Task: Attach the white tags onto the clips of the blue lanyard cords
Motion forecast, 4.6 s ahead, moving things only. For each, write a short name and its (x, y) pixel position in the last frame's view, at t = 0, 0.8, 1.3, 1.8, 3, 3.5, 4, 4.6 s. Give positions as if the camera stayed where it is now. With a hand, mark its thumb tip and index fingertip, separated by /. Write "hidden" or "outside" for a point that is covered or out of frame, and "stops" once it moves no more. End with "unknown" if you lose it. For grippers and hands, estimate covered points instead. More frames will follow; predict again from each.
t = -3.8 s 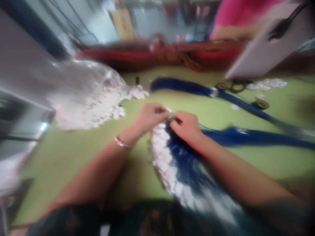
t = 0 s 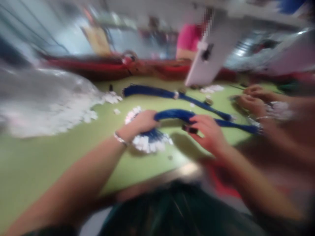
blue cord bundle with white tags: (176, 115) (185, 125) (184, 125) (184, 128) (184, 123) (182, 126) stops
black tape roll: (190, 129) (186, 137) (173, 136) (170, 141) (158, 123) (166, 132) (154, 123) (152, 120)
left hand: (160, 125)/(157, 124) (164, 137)/(161, 136) (167, 137)/(162, 137) (159, 139)/(160, 138) (160, 134)/(157, 134) (158, 135)/(157, 131) unknown
right hand: (191, 130)/(189, 127) (188, 136)/(186, 133) (177, 136)/(177, 133) (169, 142)/(171, 139) (173, 130)/(174, 134) (162, 138)/(161, 135) (150, 129)/(163, 133) (158, 99)/(161, 111)

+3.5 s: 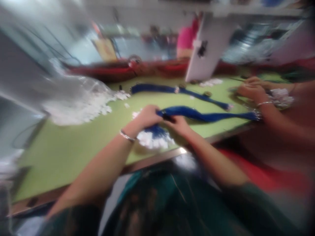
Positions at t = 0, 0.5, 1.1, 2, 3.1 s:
black tape roll: (168, 118) (157, 104) (156, 108) (163, 121) (151, 101)
right hand: (165, 123)/(164, 122) (154, 108)/(164, 112) (159, 88)/(163, 100) (157, 117)/(155, 116) (148, 99)/(150, 105)

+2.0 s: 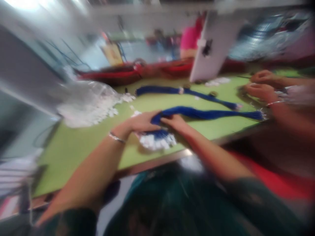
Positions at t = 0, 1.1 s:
black tape roll: (166, 122) (155, 102)
left hand: (160, 126)/(163, 114) (158, 121)/(158, 121)
right hand: (160, 119)/(159, 118) (151, 101)/(153, 106)

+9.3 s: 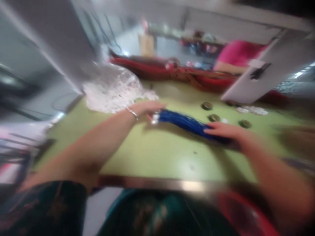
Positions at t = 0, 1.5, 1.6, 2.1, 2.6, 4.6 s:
blue cord bundle with bare metal clips: (217, 133) (209, 126) stops
small white tag: hidden (162, 116) (162, 117) (165, 120) (164, 122) (156, 134)
right hand: (201, 130)/(201, 130) (170, 117)/(167, 119) (170, 117)/(168, 120) (167, 122)/(167, 126) (167, 125)/(166, 128) (159, 132)/(156, 128)

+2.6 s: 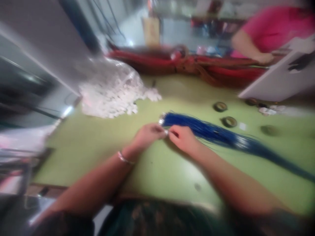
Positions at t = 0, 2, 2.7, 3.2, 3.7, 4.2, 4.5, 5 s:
small white tag: (166, 132) (156, 147) stops
small white tag: hidden hidden hidden hidden (152, 127) (156, 132) (157, 135) (159, 139)
left hand: (166, 135)/(164, 133) (163, 89)/(159, 83) (135, 110)/(138, 107) (146, 123)/(149, 126) (153, 122)/(155, 122) (158, 127)/(158, 131) (161, 127)/(160, 132) (162, 131)/(160, 135)
right hand: (170, 133)/(169, 137) (161, 141)/(157, 135) (162, 139)/(163, 142) (163, 133)/(163, 135) (166, 130)/(164, 131) (166, 132)/(164, 134) (164, 134)/(164, 137) (166, 136)/(168, 142)

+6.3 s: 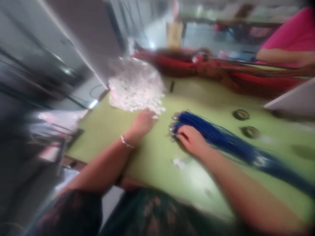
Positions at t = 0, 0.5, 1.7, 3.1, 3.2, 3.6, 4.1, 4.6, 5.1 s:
small white tag: hidden hidden (179, 130) (179, 131) (179, 130) (182, 132) (175, 142) (184, 154) (184, 154)
left hand: (157, 117)/(156, 117) (157, 119)/(160, 118) (179, 129)/(180, 126) (180, 133)/(177, 127) (180, 133)/(176, 127) (182, 135)/(180, 133) (185, 159)/(189, 160) (160, 115)/(163, 115) (175, 127)/(176, 126)
right hand: (178, 136)/(178, 137) (177, 143)/(176, 140) (184, 131)/(186, 133) (184, 132)/(185, 135) (184, 132)/(184, 134) (184, 128)/(185, 133) (174, 142)/(175, 145) (181, 130)/(180, 130) (184, 129)/(183, 131)

